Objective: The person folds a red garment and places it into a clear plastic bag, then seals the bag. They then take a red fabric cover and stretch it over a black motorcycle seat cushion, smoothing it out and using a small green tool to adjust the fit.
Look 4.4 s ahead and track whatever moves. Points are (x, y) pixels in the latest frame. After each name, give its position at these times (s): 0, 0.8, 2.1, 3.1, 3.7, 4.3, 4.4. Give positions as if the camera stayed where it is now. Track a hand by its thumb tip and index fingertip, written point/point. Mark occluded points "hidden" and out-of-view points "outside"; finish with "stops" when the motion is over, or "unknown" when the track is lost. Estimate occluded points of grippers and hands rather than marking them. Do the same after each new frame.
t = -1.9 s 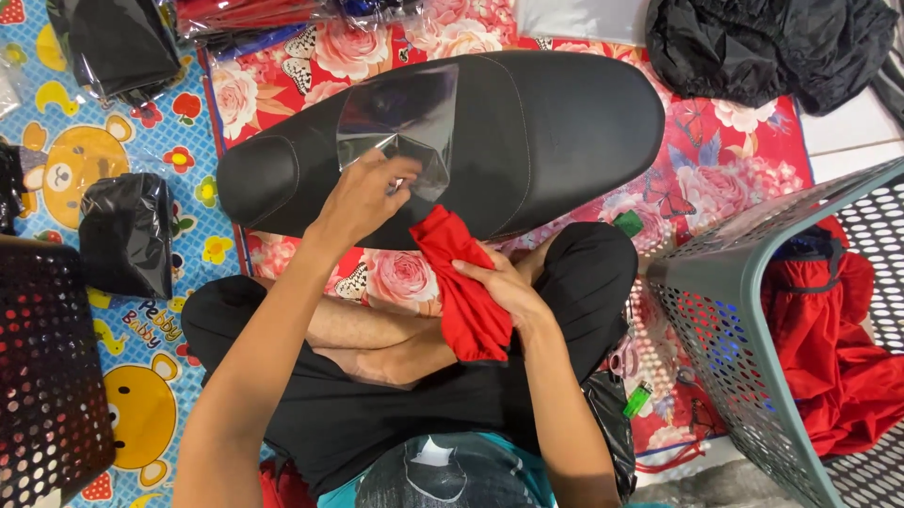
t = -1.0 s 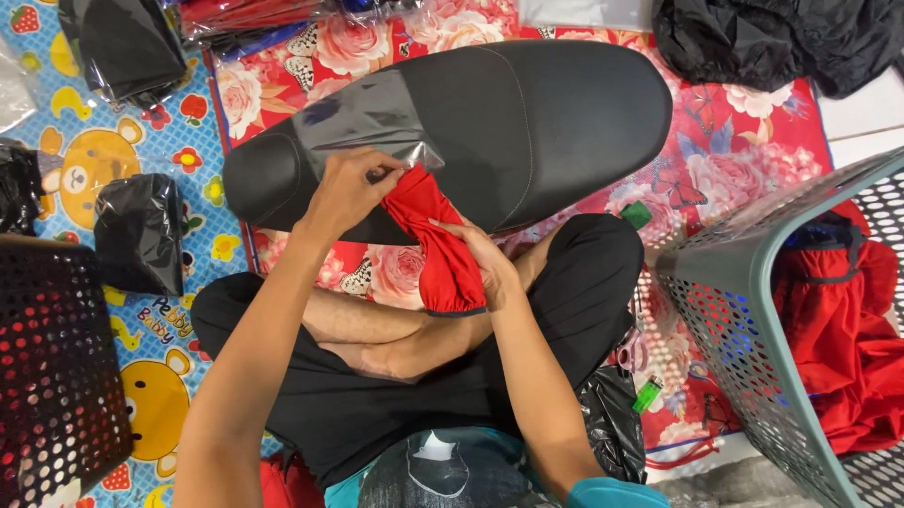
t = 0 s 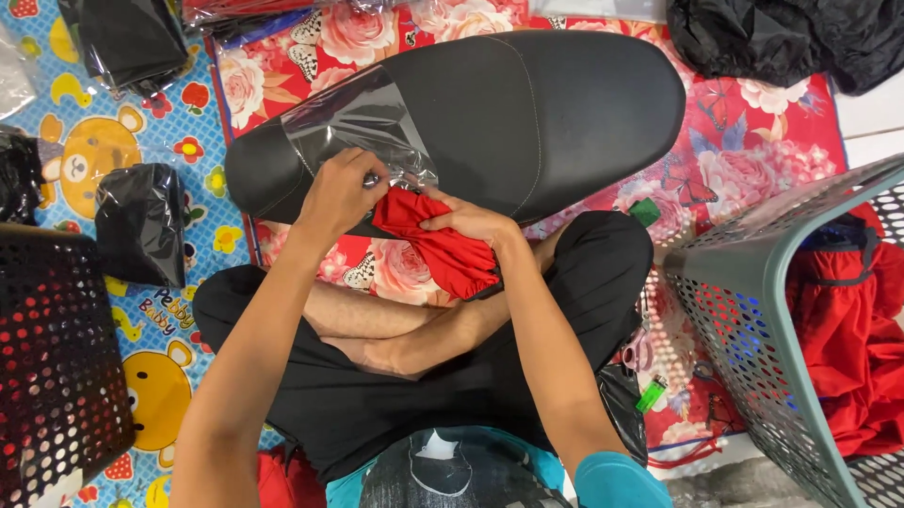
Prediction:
folded red fabric cover: (441, 244) (430, 234) (427, 220) (407, 214) (413, 203) stops
clear plastic bag: (359, 134) (348, 147) (386, 146) (391, 150) stops
left hand: (385, 177)/(380, 175) (401, 198)/(391, 202) (430, 248)/(408, 243) (400, 234)/(385, 231) (428, 229)/(415, 223) (440, 203)/(421, 155) (443, 199)/(435, 153)
right hand: (407, 223)/(413, 182) (425, 202)/(423, 200) (438, 181)/(415, 206) (442, 239)/(448, 214) (445, 229)/(450, 225) (443, 231)/(441, 210) (440, 242)/(447, 212)

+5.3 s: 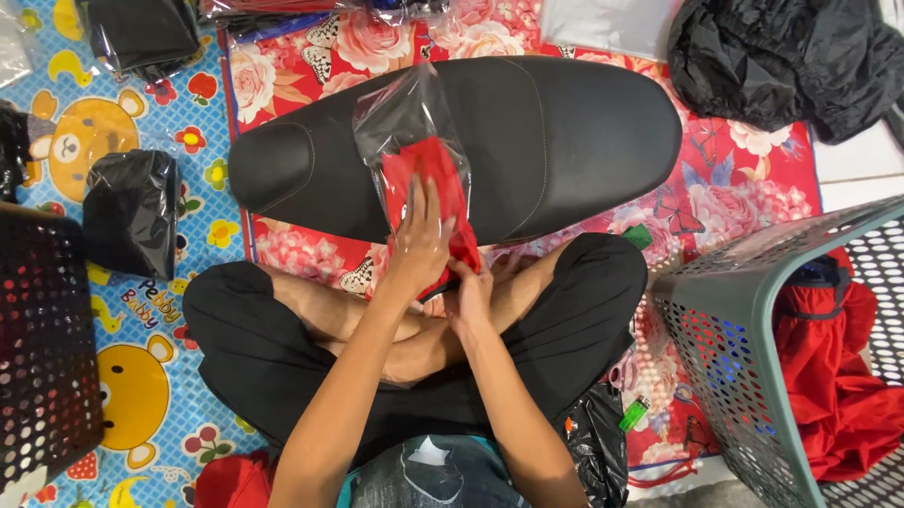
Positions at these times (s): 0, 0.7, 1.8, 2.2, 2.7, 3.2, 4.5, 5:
folded red fabric cover: (431, 205) (412, 197) (446, 172) (477, 169) (471, 175) (477, 171) (475, 138) (450, 150)
clear plastic bag: (412, 152) (384, 147) (421, 136) (466, 131) (460, 134) (462, 138) (453, 130) (431, 140)
left hand: (452, 220)/(431, 180) (450, 162)/(408, 137) (471, 176)/(457, 152) (482, 224)/(475, 204) (439, 217)/(439, 215) (441, 216)/(442, 218) (457, 212)/(457, 215) (444, 229)/(438, 233)
right hand: (448, 262)/(460, 246) (437, 244)/(453, 222) (473, 223)/(482, 193) (511, 214)/(513, 208) (480, 217)/(495, 211) (490, 210)/(501, 207) (519, 179)/(517, 158) (491, 181)/(487, 183)

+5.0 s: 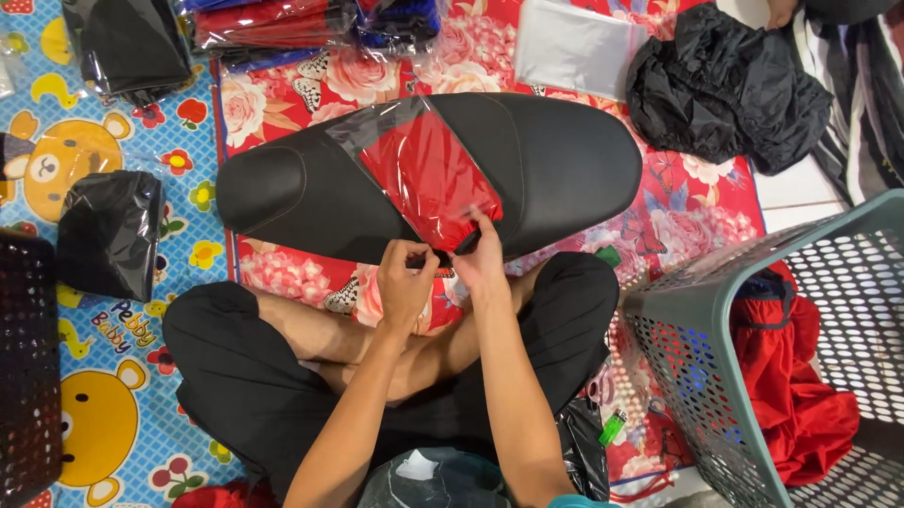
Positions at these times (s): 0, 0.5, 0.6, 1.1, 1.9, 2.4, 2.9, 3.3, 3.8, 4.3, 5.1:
folded red fabric cover: (432, 179) (413, 163) (424, 167) (432, 162) (445, 166) (442, 166) (439, 169) stops
clear plastic bag: (417, 169) (412, 166) (422, 169) (432, 167) (444, 172) (443, 172) (440, 176) stops
left hand: (430, 250)/(426, 252) (437, 250)/(434, 254) (435, 249)/(431, 253) (432, 251)/(428, 254) (429, 260)/(424, 260) (425, 261)/(420, 261) (430, 271)/(424, 271) (444, 258)/(424, 233) (439, 241)/(425, 235) (405, 237)/(404, 238) (448, 233)/(457, 207)
right hand: (470, 207)/(467, 210) (458, 180)/(456, 186) (466, 182)/(462, 190) (468, 175)/(463, 190) (483, 191)/(472, 198) (480, 196)/(483, 196) (473, 217)/(479, 229) (495, 216)/(487, 230) (470, 227)/(511, 219) (472, 230)/(478, 219) (481, 254)/(478, 226)

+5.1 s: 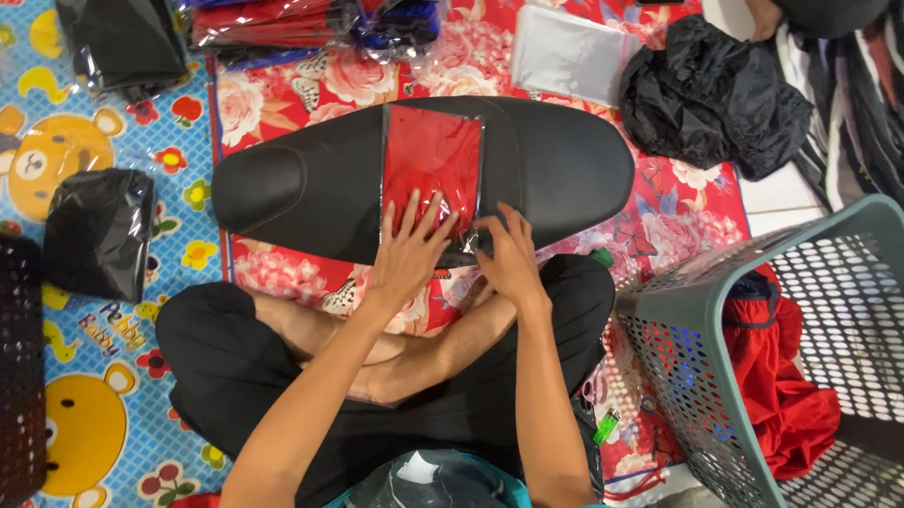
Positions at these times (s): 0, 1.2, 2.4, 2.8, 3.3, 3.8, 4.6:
folded red fabric cover: (431, 172) (431, 172) (434, 175) (441, 177) (443, 180) (441, 179) (488, 156)
clear plastic bag: (431, 179) (431, 179) (433, 184) (440, 187) (443, 187) (441, 187) (496, 166)
left hand: (446, 235)/(456, 210) (460, 255)/(456, 226) (390, 222)/(378, 231) (420, 227)/(411, 233) (438, 229)/(424, 230) (440, 237)/(430, 240) (389, 236)/(390, 244)
right hand: (478, 256)/(476, 229) (412, 168)/(421, 135) (465, 215)/(482, 227) (459, 225)/(467, 230) (487, 227)/(473, 235) (474, 219)/(476, 234) (518, 169)/(528, 181)

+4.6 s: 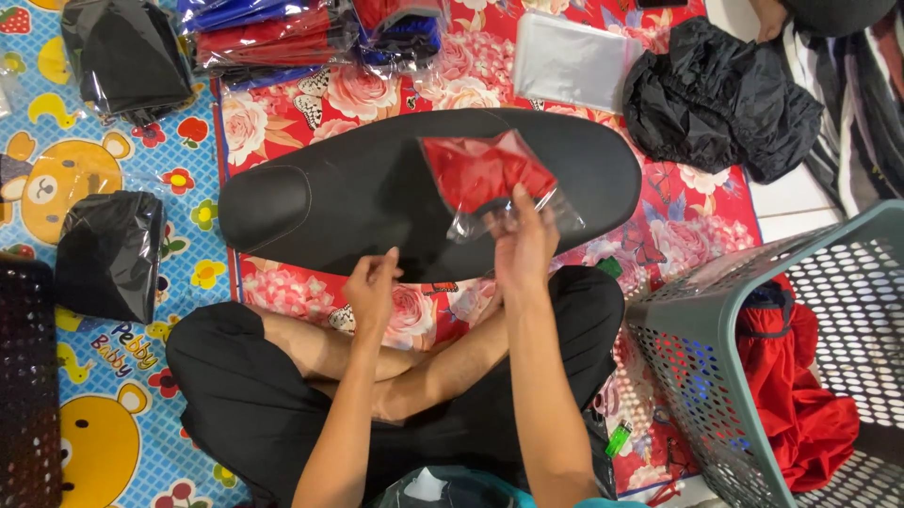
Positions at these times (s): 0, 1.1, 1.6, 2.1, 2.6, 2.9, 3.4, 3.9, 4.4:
folded red fabric cover: (487, 172) outside outside stops
clear plastic bag: (496, 182) outside outside stops
red seat cover with black strap: (787, 378) (787, 378) (787, 378) (787, 378) (787, 378) (787, 378) (800, 358) (804, 386) (795, 350)
left hand: (391, 254)/(392, 262) (333, 284)/(327, 287) (332, 281)/(325, 285) (330, 278)/(327, 279) (329, 273)/(325, 277) (358, 265)/(353, 266) (400, 275)/(388, 267) (401, 282)/(398, 273) (408, 276)/(402, 269)
right hand: (518, 186)/(528, 198) (399, 20)/(398, 18) (415, 24)/(409, 39) (390, 236)/(396, 199) (471, 352)/(471, 339) (712, 370)/(717, 363) (779, 408)/(770, 391) (886, 382)/(863, 375) (726, 366)/(739, 322)

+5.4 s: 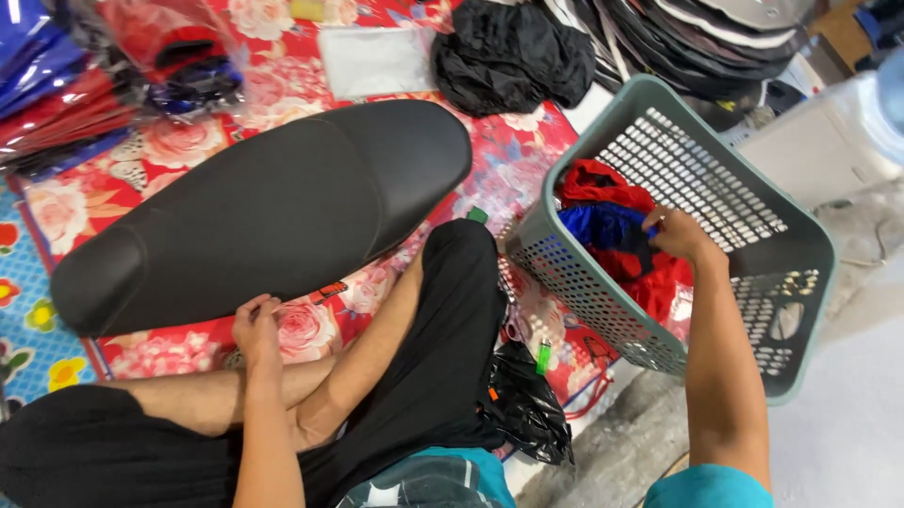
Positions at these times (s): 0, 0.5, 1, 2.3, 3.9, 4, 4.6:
red seat cover with black strap: (629, 233) (724, 223) (724, 122) (77, 299) (112, 416) (118, 416) (166, 344)
blue fabric cover: (600, 226) (607, 208) (607, 224) stops
left hand: (274, 300)/(265, 297) (267, 303)/(263, 297) (273, 289)/(269, 283) outside outside outside outside
right hand: (650, 243)/(646, 227) (759, 166)/(763, 150) (726, 79)/(758, 25) (237, 242)/(143, 209) (364, 260)/(367, 226) (378, 262)/(375, 226) (441, 162)/(430, 152)

